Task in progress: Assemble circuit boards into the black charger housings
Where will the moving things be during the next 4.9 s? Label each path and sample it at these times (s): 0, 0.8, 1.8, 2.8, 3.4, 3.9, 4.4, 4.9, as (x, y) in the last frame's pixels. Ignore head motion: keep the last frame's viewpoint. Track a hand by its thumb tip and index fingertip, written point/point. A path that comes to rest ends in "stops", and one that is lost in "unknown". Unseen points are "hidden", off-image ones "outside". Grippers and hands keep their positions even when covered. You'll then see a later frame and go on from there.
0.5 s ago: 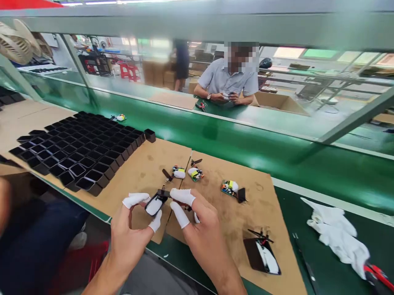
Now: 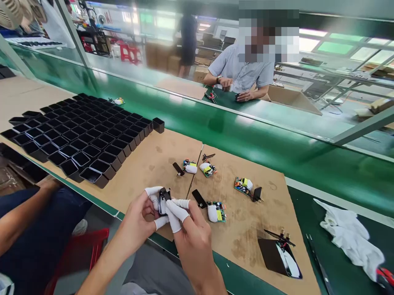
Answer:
black charger with plug cover: (163, 201) (164, 204) (163, 206) (204, 217) (168, 207) (166, 208) (168, 208) (202, 212)
left hand: (167, 216)/(163, 193) (159, 213)/(154, 214) (156, 212)/(153, 209) (165, 218)/(152, 191) (147, 222)/(143, 190) (147, 220)/(143, 190) (149, 218)/(147, 190) (147, 220)/(144, 193)
right hand: (176, 213)/(162, 207) (168, 213)/(162, 221) (171, 218)/(153, 208) (214, 214)/(201, 205) (169, 214)/(162, 207) (166, 213)/(162, 203) (167, 213)/(172, 204) (215, 208)/(205, 204)

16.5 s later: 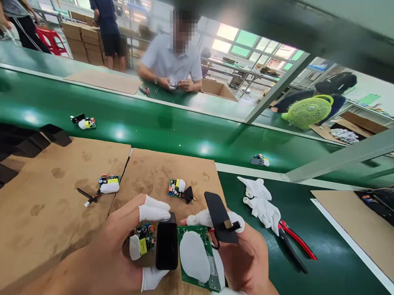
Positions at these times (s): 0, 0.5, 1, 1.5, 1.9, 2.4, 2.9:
open black housing with board inside: hidden (207, 270) (207, 270) (207, 270) (207, 270) (207, 270) outside
black charger housing shell: (166, 244) (162, 248) (159, 249) (161, 250) (165, 243) (155, 208) (155, 211)
circuit board with black plug cover: (198, 256) (181, 258) (175, 256) (177, 256) (174, 242) (154, 204) (156, 209)
left hand: (165, 255)/(172, 221) (166, 257)/(176, 220) (170, 259)/(177, 222) (172, 263)/(181, 228) (170, 262)/(174, 227) (156, 220)/(148, 192) (156, 223)/(154, 199)
right hand: outside/(202, 214) outside/(188, 231) outside/(173, 234) (170, 291)/(180, 221) (179, 273)/(178, 214) outside/(217, 253) (209, 276)/(205, 262)

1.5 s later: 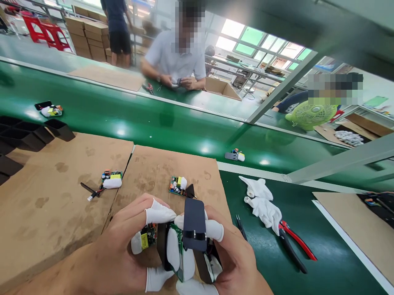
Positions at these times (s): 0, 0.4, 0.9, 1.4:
open black housing with board inside: (209, 264) (209, 264) (209, 264) outside
black charger housing shell: (164, 245) (168, 239) (158, 204) (157, 207)
circuit board with black plug cover: (179, 252) (177, 238) (157, 200) (158, 205)
left hand: (174, 258)/(184, 224) (171, 257)/(176, 224) (159, 216)/(150, 189) (158, 219)/(156, 195)
right hand: (171, 285)/(182, 218) (181, 268)/(181, 211) outside/(218, 250) (209, 273)/(206, 259)

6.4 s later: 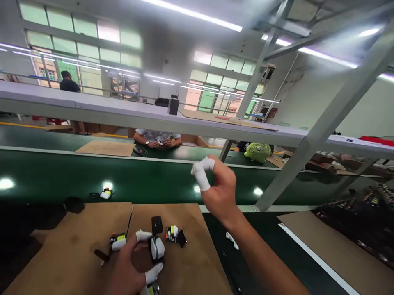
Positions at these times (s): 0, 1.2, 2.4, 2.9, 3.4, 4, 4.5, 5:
black charger housing shell: hidden (163, 273) (159, 277) (164, 274) (157, 257) (163, 252) (160, 253) (167, 251)
circuit board with black plug cover: hidden (176, 269) (167, 271) (167, 275) (159, 254) hidden hidden hidden
right hand: (187, 164)/(193, 177) outside/(177, 249) outside/(165, 254) outside/(160, 254) (160, 291)/(157, 255) (168, 264)/(167, 246) (164, 271)/(160, 247) (166, 272)/(172, 238)

